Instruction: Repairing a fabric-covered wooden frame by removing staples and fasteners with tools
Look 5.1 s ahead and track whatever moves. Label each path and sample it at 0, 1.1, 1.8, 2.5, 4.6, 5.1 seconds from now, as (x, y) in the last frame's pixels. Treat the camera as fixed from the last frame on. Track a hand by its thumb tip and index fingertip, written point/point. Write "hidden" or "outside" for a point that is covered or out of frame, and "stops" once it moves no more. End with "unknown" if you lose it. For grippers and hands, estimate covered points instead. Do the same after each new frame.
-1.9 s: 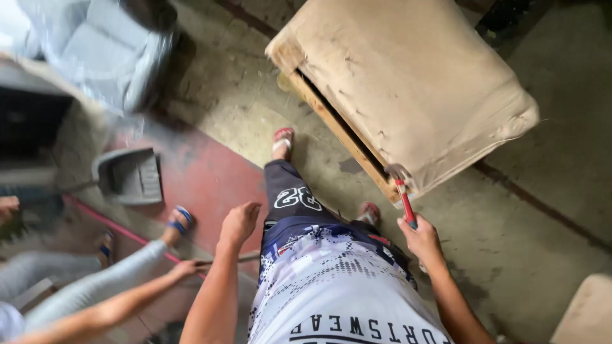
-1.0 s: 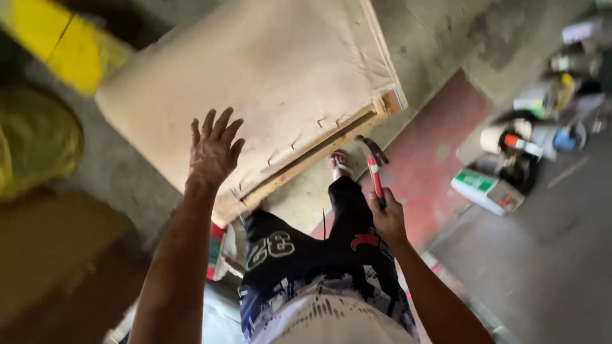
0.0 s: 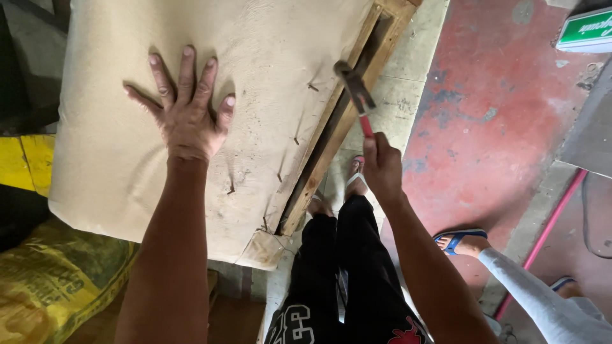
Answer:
red-handled claw hammer: (364, 119) (387, 125) (340, 131) (371, 143) (447, 160) (380, 43)
right hand: (369, 139)/(368, 150) (379, 154)/(375, 162) (336, 159)/(321, 178) (346, 170)/(322, 184) (431, 140)/(417, 112) (397, 31)/outside

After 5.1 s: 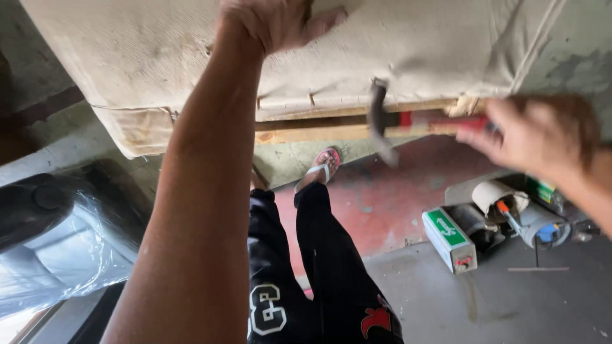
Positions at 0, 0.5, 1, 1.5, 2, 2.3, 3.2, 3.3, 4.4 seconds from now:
red-handled claw hammer: (440, 125) (445, 150) (447, 114) (490, 219) (443, 67) (453, 53) (502, 134) (458, 18) (385, 157)
right hand: (460, 137)/(495, 117) (471, 161)/(517, 147) (481, 122)/(510, 86) (519, 222)/(519, 163) (486, 69)/(547, 10) (502, 59)/outside (499, 119)/(548, 65) (490, 28)/outside (410, 175)/(418, 158)

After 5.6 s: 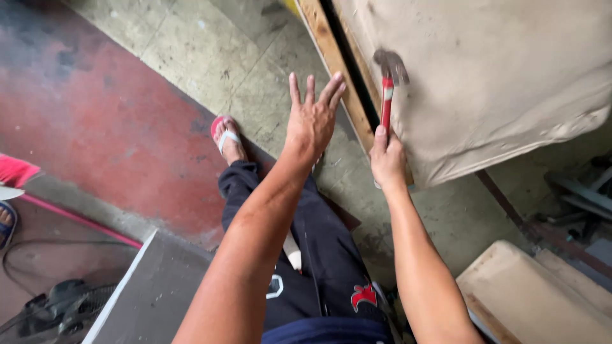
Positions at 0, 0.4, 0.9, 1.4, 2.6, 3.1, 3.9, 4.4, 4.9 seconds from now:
red-handled claw hammer: (386, 105) (438, 157) (422, 106) (385, 56) (398, 76) (392, 26) (452, 16) (412, 44) (435, 9)
right hand: (393, 136)/(385, 143) (418, 174)/(400, 150) (399, 106)/(403, 102) (390, 93)/(387, 113) (390, 107)/(389, 111) (404, 71)/(375, 87) (448, 52)/(399, 70) (397, 68)/(389, 74) (425, 41)/(402, 64)

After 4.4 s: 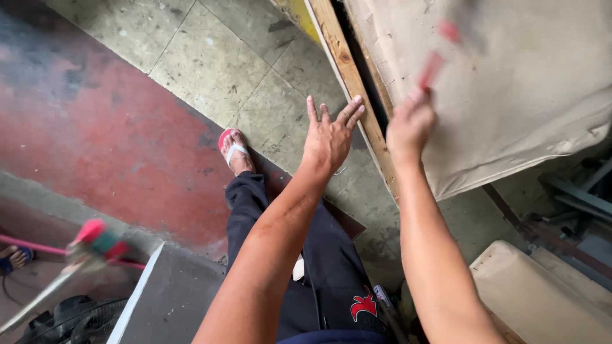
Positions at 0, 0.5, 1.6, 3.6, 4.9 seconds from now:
red-handled claw hammer: (433, 67) (457, 37) (376, 21) hidden outside
left hand: (341, 134)/(360, 108) (342, 131)/(361, 105) (346, 131)/(361, 105) (194, 130)/(198, 106) (496, 140)/(510, 89)
right hand: (420, 90)/(409, 93) (448, 66)/(423, 85) (383, 55)/(375, 82) outside outside

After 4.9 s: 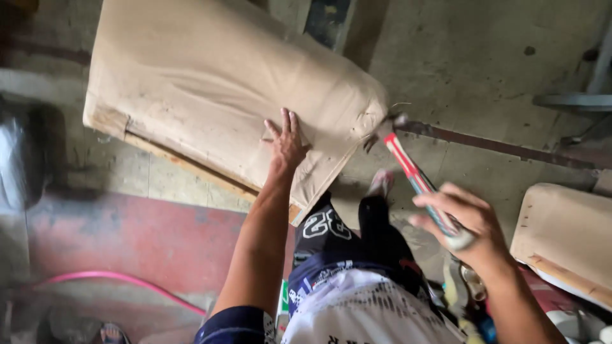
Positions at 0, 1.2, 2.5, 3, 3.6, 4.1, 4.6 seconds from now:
red-handled claw hammer: (413, 174) (381, 136) (373, 132) (323, 198) (373, 271) outside outside
left hand: (308, 149)/(290, 114) (339, 100)/(334, 79) (323, 69)/(322, 63) (316, 62)/(310, 58) (327, 214)/(337, 211) (323, 255)/(324, 253) (349, 326)/(359, 316)
right hand: (412, 227)/(412, 201) (412, 159)/(402, 164) (406, 126)/(392, 142) (322, 232)/(326, 240) (392, 331)/(385, 330) outside outside

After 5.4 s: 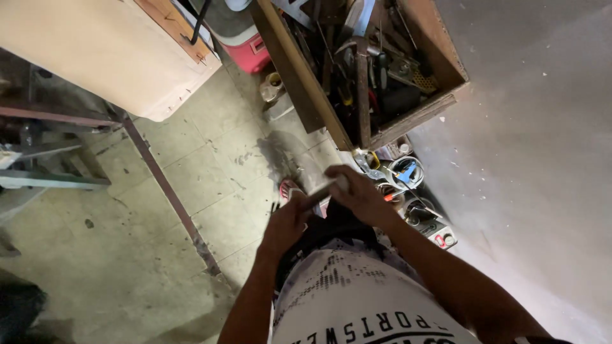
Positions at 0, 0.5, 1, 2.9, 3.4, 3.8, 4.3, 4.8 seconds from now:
red-handled claw hammer: (318, 195) (293, 258) (277, 300) hidden hidden hidden hidden hidden
right hand: (336, 191)/(328, 175) (382, 80)/(379, 81) (329, 85)/(343, 81) unknown

